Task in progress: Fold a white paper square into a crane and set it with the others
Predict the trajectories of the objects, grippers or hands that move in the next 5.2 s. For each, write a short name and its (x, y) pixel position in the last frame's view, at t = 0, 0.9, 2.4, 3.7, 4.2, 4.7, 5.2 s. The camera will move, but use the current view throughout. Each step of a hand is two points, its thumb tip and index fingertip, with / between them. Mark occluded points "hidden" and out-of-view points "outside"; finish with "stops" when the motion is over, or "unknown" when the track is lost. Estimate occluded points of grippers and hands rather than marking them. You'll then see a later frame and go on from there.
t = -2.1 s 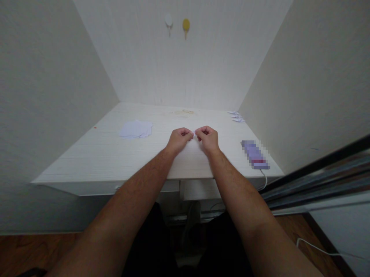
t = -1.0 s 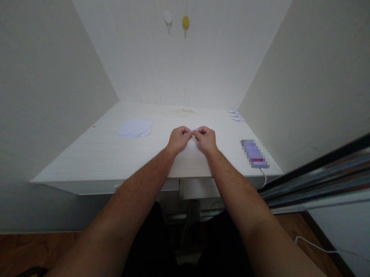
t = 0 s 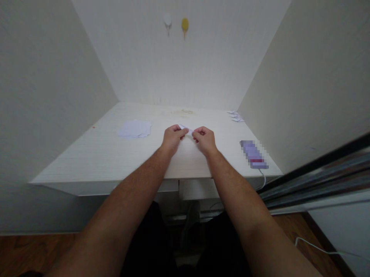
left hand: (189, 130)/(184, 133) (191, 132)/(187, 134) (190, 134)/(187, 130) (190, 136)/(186, 131) stops

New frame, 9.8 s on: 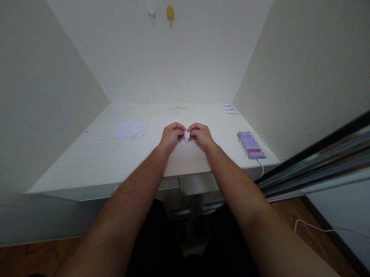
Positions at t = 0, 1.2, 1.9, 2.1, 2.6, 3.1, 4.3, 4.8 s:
white folded paper crane: (187, 135) (187, 133) (186, 133) (185, 133) (185, 135) (183, 128) stops
left hand: (185, 133)/(184, 130) (187, 132)/(185, 127) (187, 131)/(184, 130) (186, 130)/(184, 129) (185, 130)/(184, 127) (181, 127)/(179, 124) (183, 129)/(181, 126) (186, 131)/(181, 127)
right hand: (189, 134)/(189, 131) (187, 131)/(187, 128) (183, 129)/(188, 131) (184, 129)/(187, 130) (186, 130)/(188, 133) (187, 129)/(190, 126) (188, 127)/(189, 126) (187, 126)/(191, 125)

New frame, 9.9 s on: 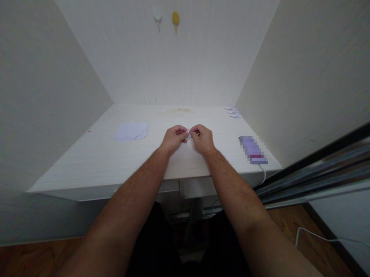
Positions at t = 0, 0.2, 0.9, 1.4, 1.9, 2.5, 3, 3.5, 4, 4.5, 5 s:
right hand: (192, 132)/(190, 133) (192, 133)/(190, 134) (191, 132)/(190, 133) (190, 133)/(190, 133) (188, 133)/(189, 134) (187, 133)/(189, 134) (186, 134)/(187, 135) (184, 135)/(189, 141) (182, 136)/(186, 141) (186, 135)/(191, 138) (185, 135)/(189, 138)

